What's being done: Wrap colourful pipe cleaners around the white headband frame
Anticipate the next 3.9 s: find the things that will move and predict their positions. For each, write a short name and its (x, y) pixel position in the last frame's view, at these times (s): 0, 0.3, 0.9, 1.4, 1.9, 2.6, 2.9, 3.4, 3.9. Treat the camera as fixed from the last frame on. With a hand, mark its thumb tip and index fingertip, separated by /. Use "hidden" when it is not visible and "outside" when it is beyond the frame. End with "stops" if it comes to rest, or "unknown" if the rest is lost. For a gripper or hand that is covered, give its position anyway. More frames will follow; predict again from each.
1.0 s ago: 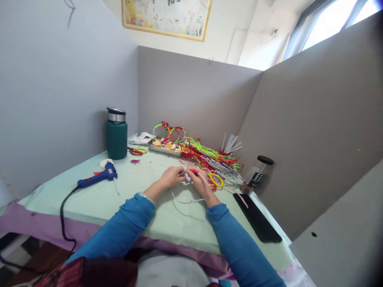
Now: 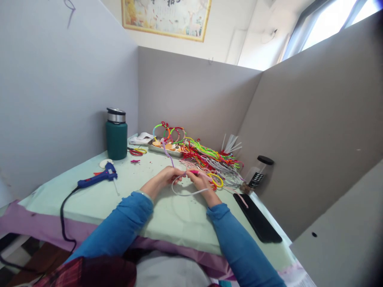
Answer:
light purple pipe cleaner: (171, 159) (178, 158) (183, 156) (185, 165) (186, 171) (181, 173) (181, 174) (174, 177) (168, 168)
left hand: (185, 173)/(184, 176) (186, 168)/(186, 175) (181, 170)/(188, 168) (186, 172)/(188, 170) (190, 169)/(188, 176) (184, 173)/(188, 170) (184, 172)/(187, 171) (186, 169)/(184, 171) (182, 167)/(181, 173)

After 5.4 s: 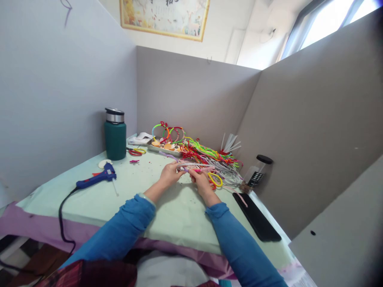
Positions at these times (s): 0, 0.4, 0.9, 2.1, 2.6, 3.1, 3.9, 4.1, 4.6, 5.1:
light purple pipe cleaner: (178, 161) (180, 160) (182, 167) (179, 184) (191, 181) (182, 162) (179, 159) (183, 159) (184, 167) (181, 167)
left hand: (185, 171)/(186, 166) (185, 171)/(187, 169) (185, 170)/(184, 173) (185, 172)/(187, 170) (187, 172)/(186, 171) (183, 170)/(180, 168) (185, 166)/(179, 167) (187, 168)/(184, 166) (185, 170)/(186, 169) (186, 170)/(184, 175)

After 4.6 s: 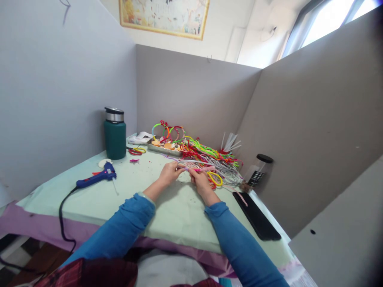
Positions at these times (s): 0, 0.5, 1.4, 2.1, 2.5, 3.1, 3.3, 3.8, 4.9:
light purple pipe cleaner: (184, 166) (181, 167) (178, 180) (188, 160) (181, 160) (178, 157) (181, 156) (183, 164) (182, 167)
left hand: (185, 169)/(186, 168) (186, 169)/(184, 174) (187, 171)/(188, 168) (187, 171)/(182, 171) (185, 167)/(179, 169) (184, 164)/(178, 168) (184, 163)/(177, 166) (185, 167)/(185, 164) (183, 166)/(180, 174)

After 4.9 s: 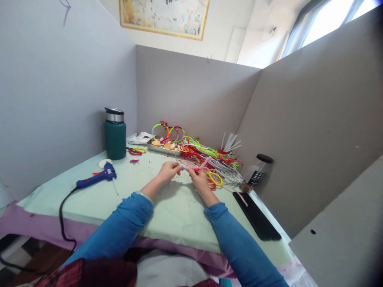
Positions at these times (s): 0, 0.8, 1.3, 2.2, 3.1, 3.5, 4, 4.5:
light purple pipe cleaner: (182, 167) (180, 172) (189, 169) (178, 163) (182, 163) (182, 166) (181, 169) (181, 171)
left hand: (183, 166)/(180, 174) (186, 169)/(189, 166) (187, 170)/(187, 171) (183, 169)/(180, 173) (184, 167)/(184, 170) (182, 167)/(180, 171) (183, 167)/(181, 173) (181, 166)/(182, 164)

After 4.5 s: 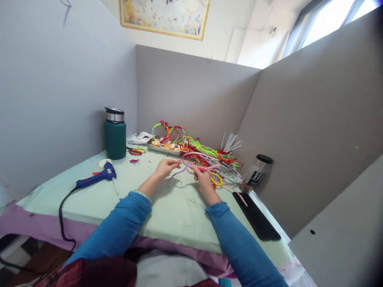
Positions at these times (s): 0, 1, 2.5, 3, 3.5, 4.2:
light purple pipe cleaner: (181, 171) (189, 175) (182, 160) (181, 167) (175, 173) (182, 175)
left hand: (180, 165)/(182, 164) (187, 169)/(185, 169) (185, 168)/(184, 169) (181, 166)/(179, 171) (182, 166)/(179, 176) (186, 170)/(188, 167)
right hand: (193, 166)/(194, 174) (188, 171)/(190, 174) (189, 169)/(191, 174) (188, 168)/(188, 173) (188, 169)/(187, 170) (190, 170)/(190, 174)

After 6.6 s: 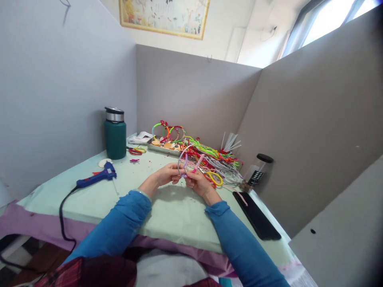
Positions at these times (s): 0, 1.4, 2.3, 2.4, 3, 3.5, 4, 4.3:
white headband partly wrapped in pink: (183, 173) (185, 163) (185, 165) (185, 165) (185, 165) (184, 166) (184, 166) (182, 169)
left hand: (184, 171)/(183, 171) (184, 164)/(185, 163) (185, 165)/(188, 166) (185, 165)/(188, 168) (186, 164)/(188, 167) (184, 160)/(184, 167) (185, 162)/(183, 167) (181, 165)/(179, 170)
right hand: (187, 174)/(190, 178) (193, 166)/(193, 171) (193, 168)/(193, 174) (193, 168)/(193, 174) (193, 168)/(192, 173) (190, 167)/(189, 174) (188, 167)/(188, 176) (184, 171)/(183, 172)

